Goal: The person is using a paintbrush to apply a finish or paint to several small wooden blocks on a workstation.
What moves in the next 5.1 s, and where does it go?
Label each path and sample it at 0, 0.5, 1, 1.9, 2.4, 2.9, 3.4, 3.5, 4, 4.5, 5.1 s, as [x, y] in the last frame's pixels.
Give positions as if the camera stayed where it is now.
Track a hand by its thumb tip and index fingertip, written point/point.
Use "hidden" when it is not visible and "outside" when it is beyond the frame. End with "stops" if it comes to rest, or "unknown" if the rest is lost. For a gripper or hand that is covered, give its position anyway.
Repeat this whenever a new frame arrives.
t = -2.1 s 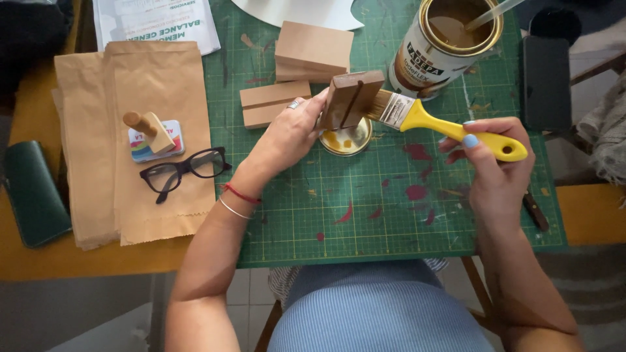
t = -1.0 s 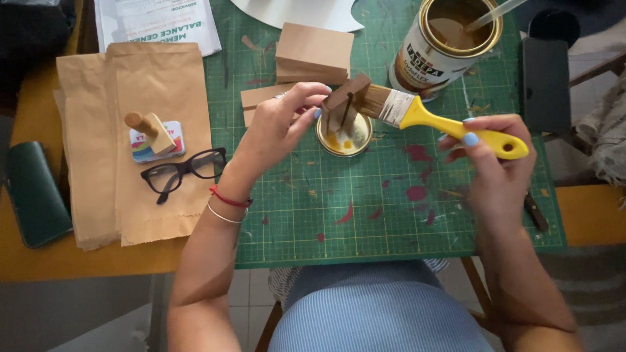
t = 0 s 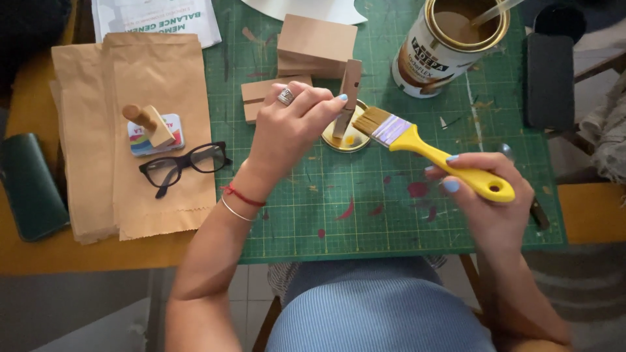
yellow-handled paintbrush: [426, 151] [413, 168] [413, 167] [411, 166] [442, 154] [429, 129] [435, 126] [440, 127] [456, 134] [435, 165] [414, 159]
right hand: [448, 179]/[453, 162] [425, 188]/[430, 178] [421, 186]/[428, 175] [427, 183]/[431, 177] [492, 159]/[484, 155] [479, 134]/[468, 131] [485, 128]/[473, 126] [490, 130]/[476, 128] [519, 129]/[495, 136] [477, 183]/[470, 170] [449, 181]/[435, 174]

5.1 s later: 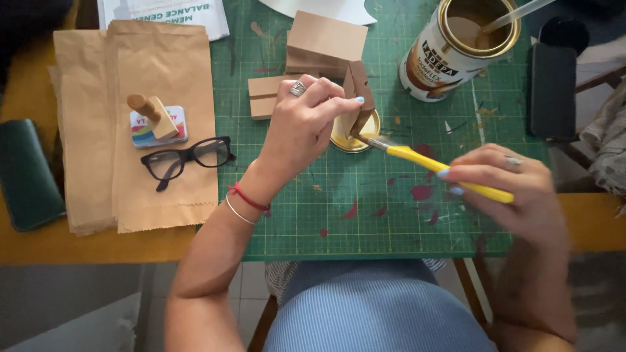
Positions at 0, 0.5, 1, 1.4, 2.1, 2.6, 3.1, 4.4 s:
yellow-handled paintbrush: [425, 161] [447, 156] [466, 148] [474, 148] [401, 169] [404, 174] [415, 157] [433, 139]
left hand: [333, 102]/[357, 106] [335, 102]/[356, 104] [336, 101]/[357, 104] [336, 103]/[357, 104] [337, 103]/[357, 103] [336, 101]/[359, 96] [320, 109]/[357, 83] [328, 99]/[356, 71]
right hand: [460, 184]/[446, 176] [491, 186]/[483, 172] [508, 180]/[505, 170] [518, 185]/[511, 169] [427, 182]/[410, 188] [423, 195]/[409, 192] [427, 186]/[421, 175] [450, 178]/[437, 164]

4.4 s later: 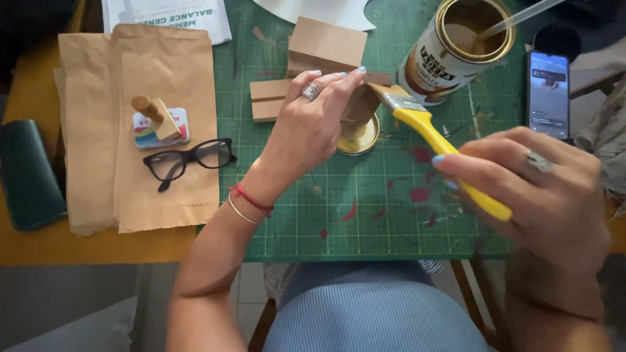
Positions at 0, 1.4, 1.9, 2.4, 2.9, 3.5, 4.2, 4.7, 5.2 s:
yellow-handled paintbrush: [433, 139] [405, 165] [385, 152] [388, 148] [396, 140] [442, 126] [377, 140] [386, 146] [392, 138]
left hand: [331, 101]/[358, 74] [319, 112]/[350, 78] [322, 111]/[355, 78] [321, 110]/[354, 76] [322, 107]/[353, 75] [321, 106]/[353, 73] [316, 106]/[344, 62] [313, 108]/[339, 59] [317, 105]/[332, 53]
right hand: [450, 177]/[438, 163] [409, 191]/[412, 186] [384, 174]/[383, 163] [385, 170]/[386, 159] [396, 169]/[397, 153] [447, 149]/[453, 140] [380, 166]/[381, 156] [388, 178]/[391, 161] [391, 176]/[397, 158]

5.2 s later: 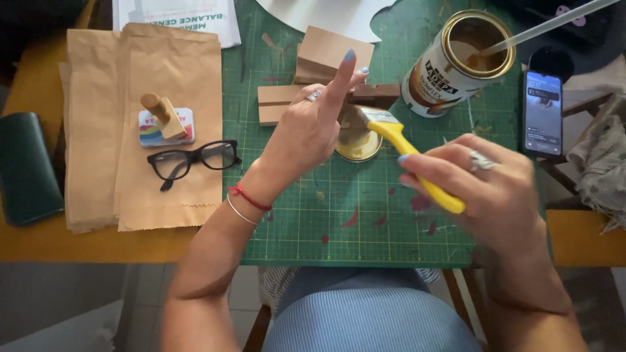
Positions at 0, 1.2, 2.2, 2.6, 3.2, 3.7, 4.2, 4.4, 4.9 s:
yellow-handled paintbrush: [402, 146] [435, 149] [379, 159] [379, 168] [373, 169] [377, 167] [383, 155] [387, 162] [389, 150]
right hand: [400, 182]/[407, 164] [474, 172]/[468, 163] [384, 182]/[381, 176] [378, 193]/[380, 184] [373, 191]/[374, 182] [378, 192]/[380, 179] [382, 185]/[386, 171] [391, 186]/[396, 176] [396, 171]/[399, 163]

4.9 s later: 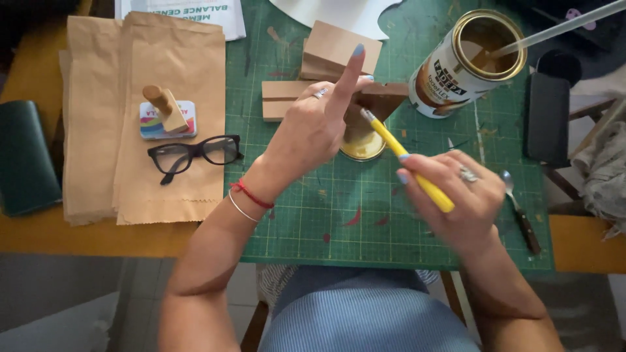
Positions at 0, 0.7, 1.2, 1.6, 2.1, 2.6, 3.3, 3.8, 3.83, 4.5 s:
yellow-handled paintbrush: [398, 150] [437, 150] [440, 144] [424, 153] [417, 149] [415, 160] [426, 182] [380, 164] [380, 166] [410, 168]
right hand: [404, 172]/[408, 164] [436, 173]/[443, 166] [449, 174]/[457, 166] [417, 191]/[426, 182] [407, 194]/[415, 181] [410, 204]/[418, 190] [425, 215]/[429, 204] [378, 184]/[381, 178] [381, 185]/[383, 181] [410, 197]/[410, 182]

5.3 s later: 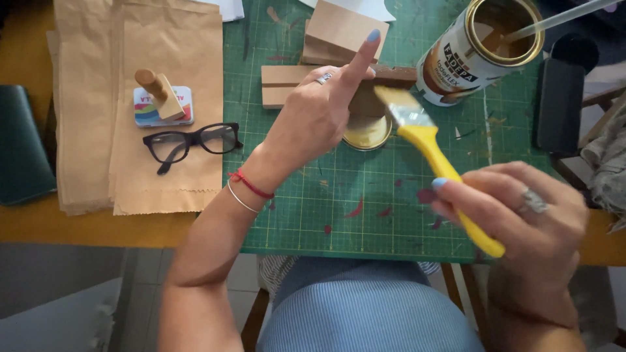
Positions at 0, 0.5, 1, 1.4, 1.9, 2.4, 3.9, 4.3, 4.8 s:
yellow-handled paintbrush: [433, 155] [391, 145] [466, 141] [434, 152] [437, 154] [440, 150] [437, 151] [436, 178] [398, 168]
left hand: [335, 92]/[369, 47] [336, 92]/[372, 48] [332, 89]/[372, 48] [338, 89]/[374, 49] [334, 93]/[374, 49] [337, 106]/[367, 47] [341, 105]/[373, 58] [342, 105]/[374, 57] [345, 100]/[371, 53]
right hand: [418, 198]/[430, 184] [387, 172]/[391, 160] [458, 185]/[468, 178] [426, 190]/[432, 182] [432, 192]/[436, 183] [432, 191]/[439, 182] [440, 186]/[443, 173] [436, 207]/[444, 201] [398, 200]/[402, 192]

